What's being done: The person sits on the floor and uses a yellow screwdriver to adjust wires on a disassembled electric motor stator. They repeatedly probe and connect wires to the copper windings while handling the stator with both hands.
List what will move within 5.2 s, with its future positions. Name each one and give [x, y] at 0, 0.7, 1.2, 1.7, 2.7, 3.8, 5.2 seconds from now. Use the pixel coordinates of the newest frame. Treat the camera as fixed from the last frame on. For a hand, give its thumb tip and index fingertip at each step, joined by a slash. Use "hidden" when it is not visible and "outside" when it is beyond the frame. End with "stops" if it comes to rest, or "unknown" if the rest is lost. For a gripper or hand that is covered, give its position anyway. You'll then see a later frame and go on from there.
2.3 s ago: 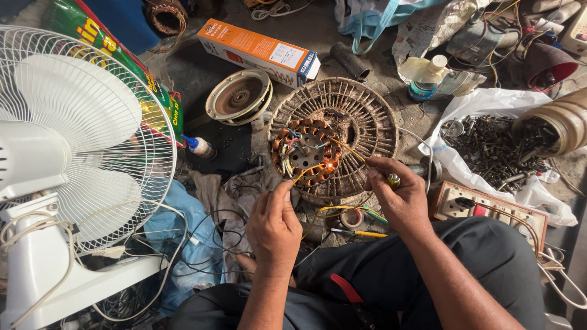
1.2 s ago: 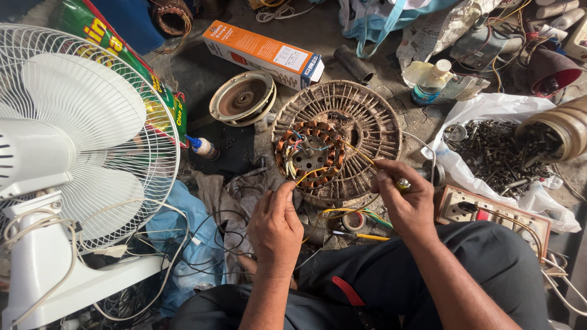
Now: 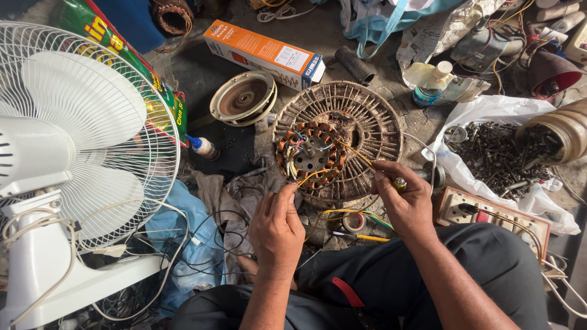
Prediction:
yellow test wire: [360, 156] [363, 158] [362, 157] [362, 157] [361, 157] [371, 150] [337, 165]
right hand: [379, 176]/[374, 165] [379, 176]/[374, 166] [379, 176]/[374, 166] [379, 176]/[374, 166] [380, 177]/[375, 166] [387, 174]/[383, 162] [366, 176]/[358, 166]

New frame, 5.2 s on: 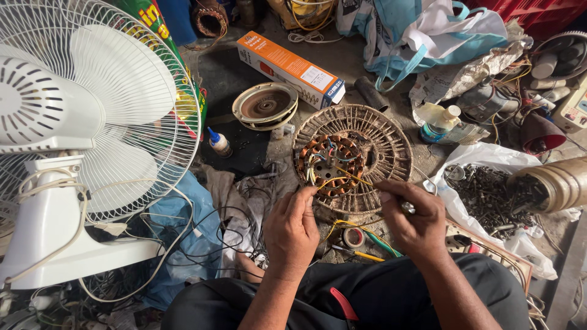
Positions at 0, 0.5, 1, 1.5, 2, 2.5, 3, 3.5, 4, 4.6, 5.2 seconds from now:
yellow screwdriver: [407, 207] [410, 208] [413, 208] [418, 217] stops
yellow test wire: [327, 182] [326, 182] [325, 181] [306, 172] [316, 171] [313, 175] [313, 175] [312, 176] [310, 176] [301, 201] [302, 200]
yellow test wire: [360, 180] [362, 175] [372, 178] [377, 190] [377, 191] [378, 191] [381, 192] [378, 193] stops
left hand: [310, 197]/[311, 186] [309, 197]/[311, 186] [309, 196]/[309, 183] [297, 194]/[297, 180] [303, 194]/[303, 181] [301, 196]/[300, 185] [300, 196]/[300, 185] [301, 196]/[300, 185] [296, 197]/[297, 186] [294, 215]/[289, 215] [295, 215]/[290, 216]
right hand: [387, 195]/[381, 184] [385, 194]/[381, 183] [393, 195]/[387, 184] [401, 208]/[393, 198] stops

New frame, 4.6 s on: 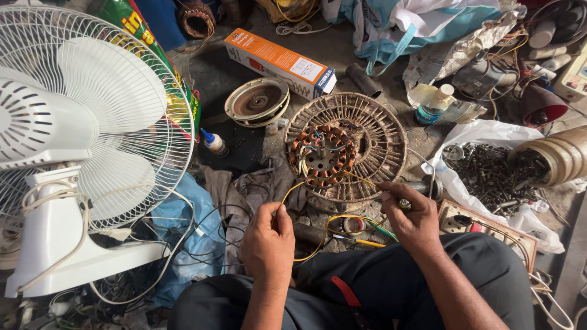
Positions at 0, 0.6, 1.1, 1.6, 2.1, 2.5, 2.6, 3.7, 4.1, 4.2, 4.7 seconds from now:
yellow screwdriver: [404, 204] [403, 204] [352, 241] [339, 210] [347, 193] [400, 182] [406, 182] [350, 186] [349, 181] [349, 182] [345, 188]
yellow test wire: [288, 192] [289, 191] [297, 197] [259, 199] [259, 197] [241, 190] [244, 180] [242, 176] [243, 175] [243, 176] [240, 180]
yellow test wire: [364, 180] [364, 180] [311, 211] [263, 203] [262, 200] [246, 192] [249, 181] [248, 175] [248, 175] [248, 175] [246, 180]
left hand: [282, 206]/[278, 207] [283, 207]/[278, 208] [296, 217]/[303, 213] [266, 211]/[274, 212] [264, 209]/[273, 213] [251, 199]/[258, 199] [252, 188]/[258, 186] [252, 185]/[258, 183] stops
right hand: [386, 197]/[379, 186] [385, 196]/[379, 186] [336, 230]/[335, 221] [329, 204]/[321, 183] [335, 186]/[335, 173] [411, 155]/[386, 153] [434, 145]/[390, 150] [327, 186]/[332, 180] [319, 188]/[323, 183] [318, 186]/[324, 183] [314, 193]/[318, 188]

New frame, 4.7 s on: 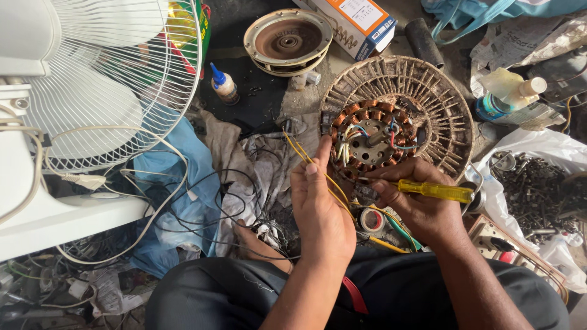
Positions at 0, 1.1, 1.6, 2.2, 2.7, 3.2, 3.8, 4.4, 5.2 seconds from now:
yellow test wire: [294, 148] [304, 146] [302, 145] [301, 143] [301, 143] [302, 142] [302, 142] [303, 141] [307, 139]
yellow test wire: [302, 149] [311, 147] [310, 147] [308, 146] [308, 145] [308, 144] [307, 144] [309, 143] [313, 141]

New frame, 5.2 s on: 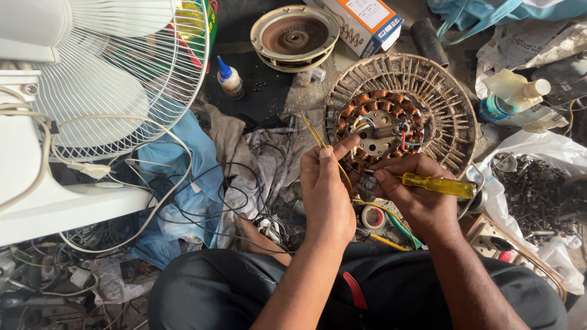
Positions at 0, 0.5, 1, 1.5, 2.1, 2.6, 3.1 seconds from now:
yellow screwdriver: [427, 183] [473, 203] [405, 248] [465, 234] [451, 228] [447, 225] [446, 223]
yellow test wire: [313, 133] [322, 130] [358, 158] [368, 165] [374, 165] [375, 164] [378, 168]
yellow test wire: [318, 136] [327, 132] [363, 164] [422, 184] [412, 188] stops
motor stator with copper windings: [381, 132] [383, 130] [399, 129] stops
left hand: [323, 148]/[331, 149] [330, 146]/[336, 146] [363, 184]/[367, 178] [358, 172]/[351, 174] [361, 177]/[356, 178] [362, 178]/[356, 178] [365, 181]/[361, 181]
right hand: [383, 175]/[387, 172] [420, 182]/[424, 177] [375, 221]/[373, 212] [440, 213]/[436, 200] [430, 212]/[425, 201] stops

